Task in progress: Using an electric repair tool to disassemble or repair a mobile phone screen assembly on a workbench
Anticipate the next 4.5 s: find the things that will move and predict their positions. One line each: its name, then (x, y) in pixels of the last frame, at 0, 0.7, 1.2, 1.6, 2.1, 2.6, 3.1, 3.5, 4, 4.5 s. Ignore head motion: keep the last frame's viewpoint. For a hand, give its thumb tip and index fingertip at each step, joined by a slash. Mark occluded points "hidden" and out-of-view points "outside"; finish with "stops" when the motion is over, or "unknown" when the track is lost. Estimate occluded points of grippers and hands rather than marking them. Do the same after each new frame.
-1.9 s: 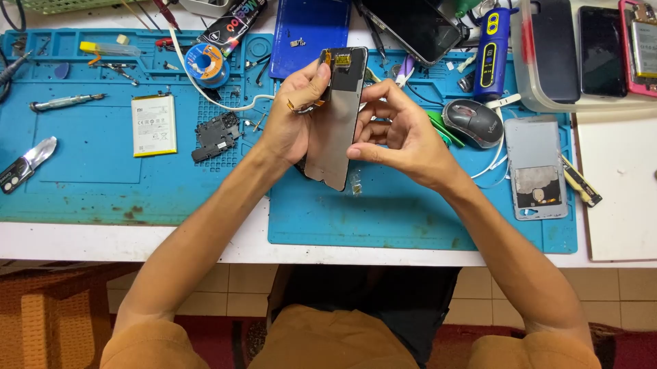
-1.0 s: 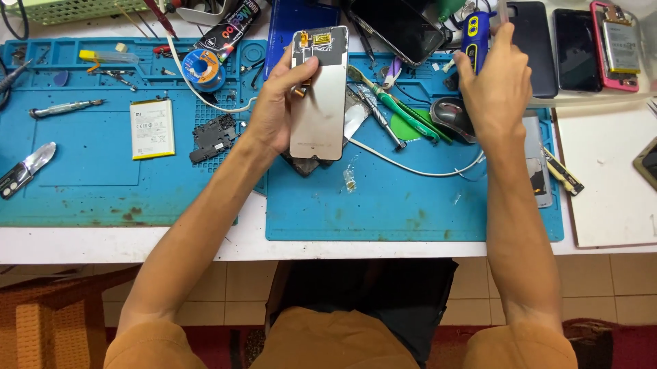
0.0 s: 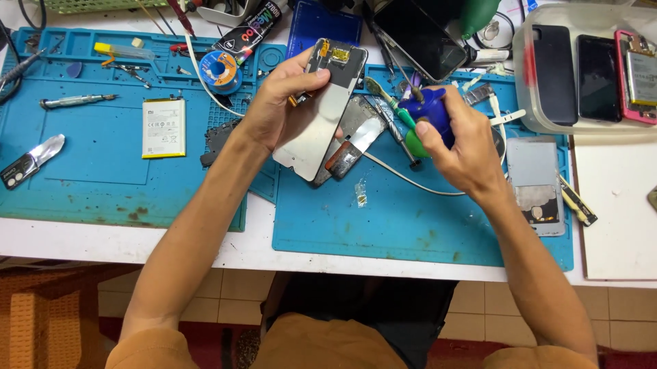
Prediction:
silver-backed phone screen panel: (320, 110) (327, 119) (327, 120) (328, 121) (325, 120) (325, 119) (326, 118) (327, 119) (323, 115) (317, 107)
blue electric glue-removal tool: (431, 116) (436, 131) (433, 134) (434, 135) (425, 142) (423, 146) (420, 150) (420, 150) (413, 156) (404, 165)
left hand: (331, 78)/(341, 61) (339, 91)/(354, 62) (340, 91)/(351, 64) (339, 93)/(350, 64) (338, 91)/(352, 63) (336, 90)/(350, 62) (335, 90)/(349, 60) (335, 90)/(349, 61) (333, 83)/(349, 57) (325, 77)/(341, 45)
right hand: (420, 125)/(424, 103) (418, 141)/(431, 109) (417, 144)/(427, 114) (419, 145)/(427, 118) (415, 151)/(418, 122) (408, 158)/(413, 127) (403, 161)/(409, 132) (404, 160)/(410, 131) (398, 165)/(403, 138) (390, 176)/(393, 146)

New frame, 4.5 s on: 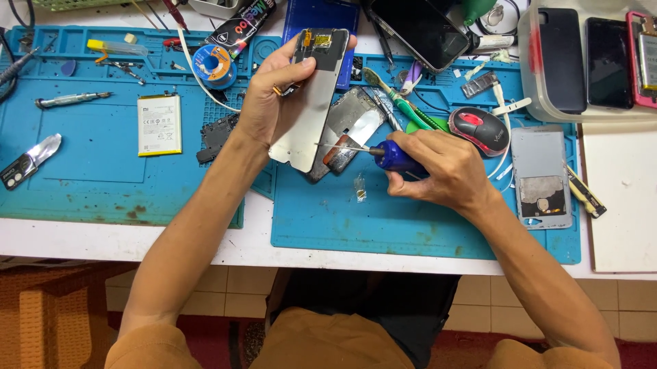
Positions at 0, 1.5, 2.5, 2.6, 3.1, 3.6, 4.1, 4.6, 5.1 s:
silver-backed phone screen panel: (309, 100) (402, 209) stops
blue electric glue-removal tool: (402, 159) (436, 183) (475, 118) (472, 119) (465, 120) (467, 118) (443, 133) (429, 128) (428, 130)
gray metal phone frame: (343, 127) (346, 131) (358, 123) (351, 129) (357, 117) (382, 85) (358, 70) (292, 31) (309, 45)
black and orange battery with white tape: (351, 141) (354, 142) (364, 180) stops
left hand: (318, 68)/(335, 34) (354, 131)/(345, 121) (370, 140)/(372, 139) (363, 129)/(356, 102) (359, 143)/(378, 97) (376, 117)/(361, 57) (371, 107)/(376, 77) (322, 70)/(325, 37) (325, 83)/(356, 55)
right hand: (389, 170)/(391, 139) (420, 189)/(391, 179) (483, 92)/(449, 91) (480, 94)/(443, 89) (431, 120)/(437, 95) (436, 109)/(447, 88) (409, 130)/(418, 110) (411, 138)/(412, 126) (409, 146)/(417, 105)

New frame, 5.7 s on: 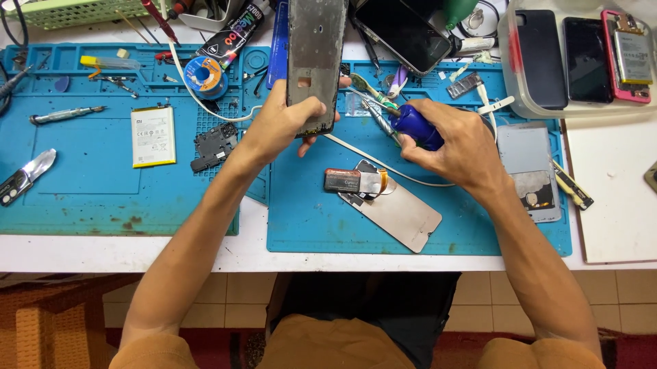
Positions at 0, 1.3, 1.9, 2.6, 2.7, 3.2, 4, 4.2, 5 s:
gray metal phone frame: (313, 62) (311, 65) (306, 63) (307, 63) (307, 63) (308, 63) (308, 63) (306, 60) (298, 55)
left hand: (321, 106)/(347, 83) (322, 108)/(347, 84) (320, 108)/(349, 79) (319, 105)/(343, 80) (319, 105)/(346, 79) (322, 109)/(351, 82) (322, 107)/(351, 81) (321, 105)/(349, 80) (311, 100)/(335, 74)
right hand: (399, 145)/(409, 104) (398, 143)/(402, 111) (397, 144)/(402, 112) (396, 148)/(404, 114) (396, 146)/(403, 113) (394, 150)/(399, 118) (402, 143)/(407, 112) (397, 150)/(403, 119) (400, 145)/(406, 115)

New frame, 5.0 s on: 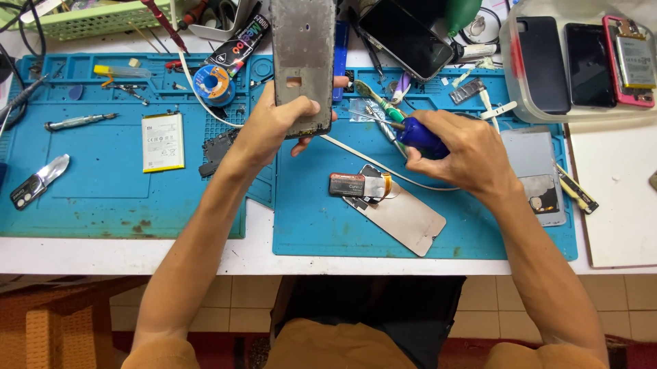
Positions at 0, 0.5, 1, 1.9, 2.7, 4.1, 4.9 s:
blue electric glue-removal tool: (423, 138) (420, 144) (426, 136) (417, 150) (431, 128) (425, 131) (415, 144)
gray metal phone frame: (304, 64) (311, 69) (308, 66) (305, 64) (283, 67) stops
left hand: (317, 107)/(340, 81) (322, 111)/(343, 84) (320, 108)/(349, 83) (320, 106)/(347, 84) (334, 92)/(329, 49) (332, 89)/(326, 50) (329, 88)/(324, 46)
right hand: (404, 149)/(410, 120) (405, 156)/(408, 119) (412, 149)/(414, 116) (401, 164)/(401, 128) (408, 144)/(422, 106) (407, 146)/(417, 112) (398, 159)/(405, 119)

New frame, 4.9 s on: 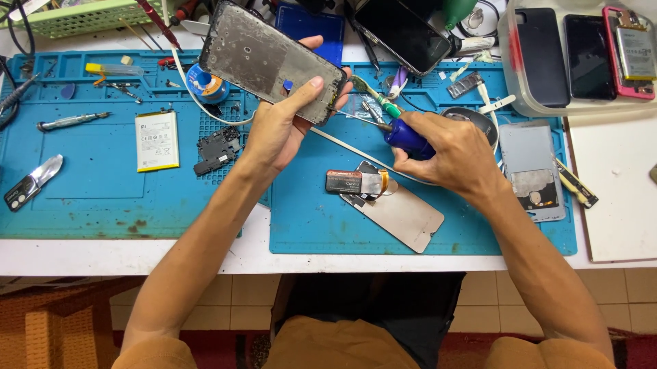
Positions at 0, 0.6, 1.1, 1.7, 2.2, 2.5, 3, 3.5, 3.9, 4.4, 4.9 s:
blue electric glue-removal tool: (412, 139) (408, 145) (399, 149) (403, 145) (406, 145) (411, 140) (414, 141) (410, 154) (444, 125) (426, 122) (426, 118)
gray metal phone frame: (273, 63) (275, 64) (271, 66) (263, 63) (263, 62) (263, 63) (286, 72) (318, 95) (357, 118) (315, 125) (299, 115)
left hand: (324, 83)/(318, 40) (323, 82)/(320, 41) (317, 79)/(312, 40) (315, 76)/(305, 33) (317, 76)/(306, 35) (316, 76)/(307, 34) (328, 82)/(325, 50) (327, 98)/(372, 90) (271, 65)/(363, 85) (307, 60)/(357, 123) (288, 51)/(344, 83)
right hand: (395, 154)/(401, 113) (393, 159)/(397, 120) (383, 164)/(391, 127) (387, 160)/(394, 120) (390, 159)/(397, 121) (394, 154)/(402, 116) (398, 155)/(392, 129) (402, 156)/(375, 140) (445, 119)/(415, 93) (413, 133)/(406, 107) (406, 132)/(413, 99)

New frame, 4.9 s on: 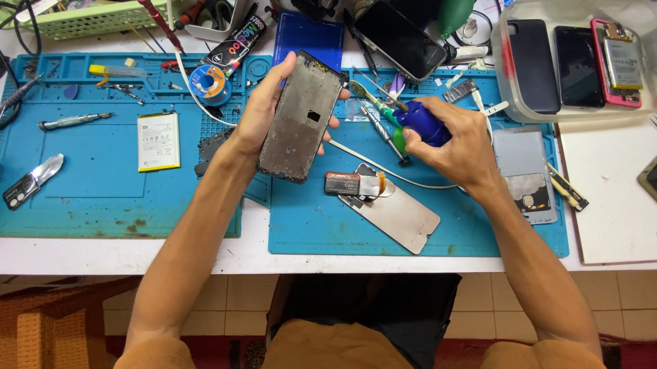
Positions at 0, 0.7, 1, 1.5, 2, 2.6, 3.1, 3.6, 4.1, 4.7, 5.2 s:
blue electric glue-removal tool: (424, 123) (418, 134) (416, 135) (422, 130) (419, 134) (408, 163) (425, 174) (442, 176) (454, 170) (449, 171) (465, 174)
gray metal phone frame: (301, 117) (303, 118) (304, 117) (304, 114) (306, 116) (348, 151) (386, 194) (403, 200) (416, 192) (412, 194) (430, 194)
left hand: (292, 55)/(345, 87) (299, 59)/(346, 95) (299, 59)/(345, 88) (300, 58)/(349, 85) (300, 60)/(350, 89) (357, 91)/(356, 110) (357, 138)/(351, 151) (350, 158)/(320, 164) (362, 149)/(335, 161) (360, 153)/(349, 146) (372, 174)/(362, 173)
right hand: (404, 136)/(412, 104) (400, 150)/(409, 112) (400, 151)/(408, 114) (404, 144)/(412, 109) (401, 149)/(408, 113) (402, 163)/(371, 147) (412, 176)/(384, 170) (428, 209)/(402, 182) (438, 197)/(422, 181) (429, 197)/(405, 175) (454, 201)/(436, 175)

